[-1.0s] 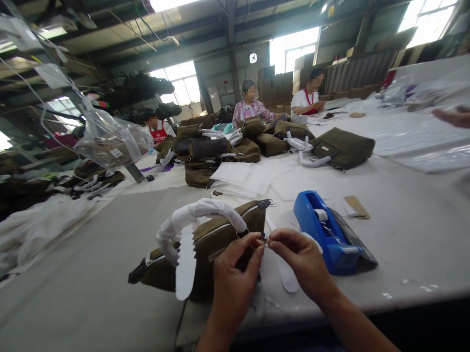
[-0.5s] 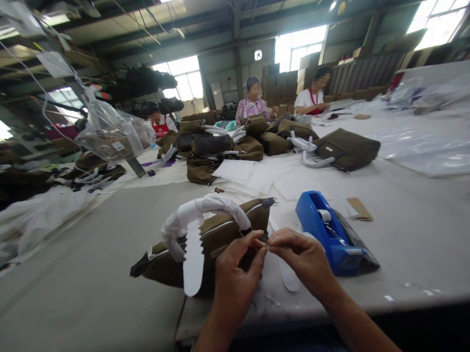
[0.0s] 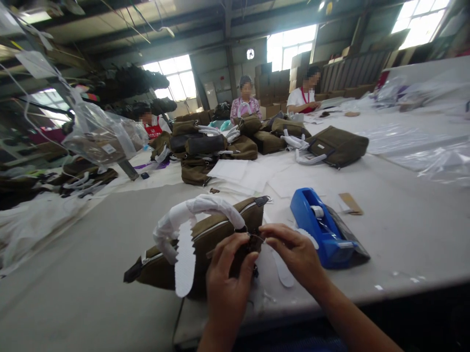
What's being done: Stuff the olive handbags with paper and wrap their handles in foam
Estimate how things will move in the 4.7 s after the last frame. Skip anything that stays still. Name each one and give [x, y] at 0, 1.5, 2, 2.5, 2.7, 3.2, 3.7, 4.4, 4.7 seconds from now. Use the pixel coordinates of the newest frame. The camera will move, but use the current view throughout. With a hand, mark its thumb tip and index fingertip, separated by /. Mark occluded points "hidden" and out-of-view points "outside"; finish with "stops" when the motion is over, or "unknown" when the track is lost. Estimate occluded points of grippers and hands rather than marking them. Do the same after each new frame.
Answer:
white foam sheet: [285, 183] [285, 183] [283, 184] [310, 178] [328, 276] [266, 283] [258, 280] [258, 287] [257, 277]
tasseled keychain charm: [253, 248] hidden hidden hidden [242, 258] [253, 260] [252, 257] [253, 263] [251, 256]
right hand: [265, 238]/[261, 232] [292, 169]/[291, 172] [283, 180]/[286, 178] [329, 166]/[325, 167] [331, 245]/[320, 241] [274, 263]/[264, 257] [261, 253]/[253, 247] [255, 254]/[249, 242] [258, 258]/[253, 246]

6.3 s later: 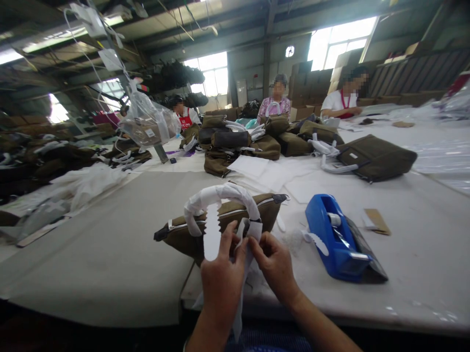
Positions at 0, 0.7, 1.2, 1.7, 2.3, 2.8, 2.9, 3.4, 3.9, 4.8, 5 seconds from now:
left hand: [242, 241]/[236, 224] [238, 251]/[234, 237] [258, 249]/[252, 242] [260, 248]/[250, 244] [260, 248]/[250, 246] [257, 248]/[247, 243] [256, 248]/[247, 243] [256, 250]/[250, 246] [254, 250]/[250, 242] [256, 245]/[253, 244] [257, 244]/[253, 244]
right hand: [249, 239]/[257, 254] [255, 235]/[258, 252] [256, 237]/[256, 249] [282, 229]/[279, 238] [352, 228]/[348, 233] [362, 267]/[359, 273] [361, 269]/[358, 274] [298, 263]/[294, 264] [251, 232]/[264, 242] [269, 244]/[261, 231] [254, 284]/[253, 268]

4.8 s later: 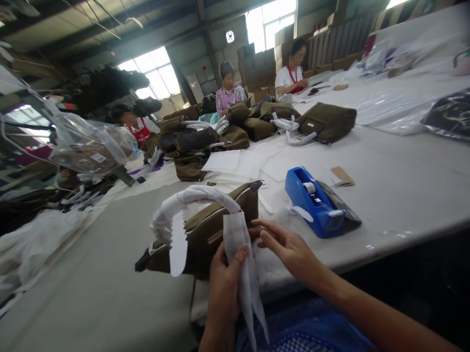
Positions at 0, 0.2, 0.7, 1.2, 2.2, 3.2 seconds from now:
left hand: [246, 244]/[244, 242] [246, 242]/[245, 242] [253, 237]/[247, 242] [250, 287]/[242, 275] unknown
right hand: [257, 238]/[248, 226] [255, 282]/[251, 265] [255, 293]/[255, 287] [256, 281]/[256, 281] [340, 221]/[339, 225] [246, 278]/[255, 282]

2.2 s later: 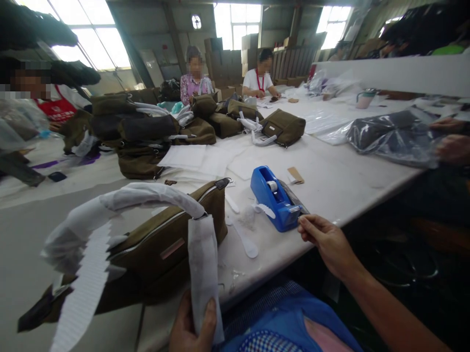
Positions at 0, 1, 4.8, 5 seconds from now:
white foam sheet: hidden [202, 297] [241, 235] [241, 235]
brown cardboard hang tag: [295, 174] [295, 174] [326, 142] [305, 160]
right hand: [299, 218]/[297, 221] [210, 294]/[221, 295] [343, 137]/[341, 137] [334, 155]/[328, 153]

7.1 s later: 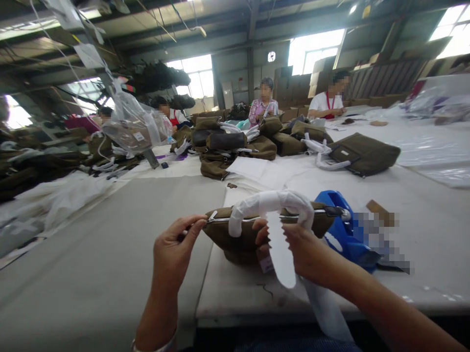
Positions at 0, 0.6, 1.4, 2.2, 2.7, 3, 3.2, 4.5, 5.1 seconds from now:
olive handbag: [264, 233] [264, 230] [266, 228] [263, 226] [263, 226] [263, 226] [263, 227] [265, 224] [264, 222]
brown cardboard hang tag: [266, 258] [270, 245] [253, 237] [255, 234] [253, 235] [254, 237] [252, 237] [258, 238] [261, 241]
left hand: [206, 222]/[204, 218] [245, 222]/[244, 221] [248, 223]/[251, 215] [251, 222]/[257, 215] [251, 225]/[259, 218] [250, 224]/[256, 217] [246, 222]/[251, 215] [248, 226]/[251, 226] [250, 227]/[256, 228]
right hand: [266, 246]/[256, 242] [263, 222]/[257, 222] [267, 210]/[264, 208] [261, 217]/[257, 211] [259, 221]/[253, 217] [261, 220]/[254, 215] [262, 218]/[255, 214] [264, 222]/[254, 223] [267, 221]/[257, 225]

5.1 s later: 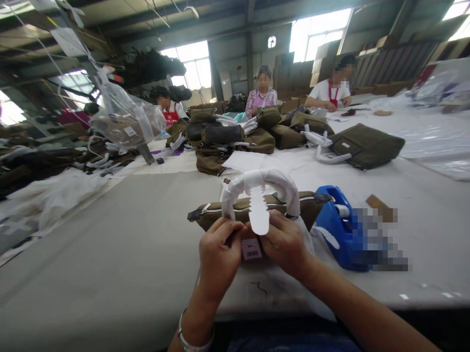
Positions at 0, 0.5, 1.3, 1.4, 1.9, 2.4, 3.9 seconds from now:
olive handbag: [257, 221] [257, 223] [265, 253] [268, 257] [266, 243] [262, 239] [356, 188]
brown cardboard hang tag: [251, 244] [242, 253] [247, 274] stops
left hand: [241, 228]/[246, 230] [219, 239]/[212, 223] [216, 218]/[214, 222] [221, 222]/[214, 235] [267, 227]/[267, 209] [264, 237]/[267, 226] [417, 163]/[362, 127]
right hand: [259, 223]/[247, 227] [247, 243]/[244, 230] [311, 208]/[327, 188] [310, 212]/[314, 194] [272, 227]/[269, 208] [263, 237]/[264, 223] outside/[436, 209]

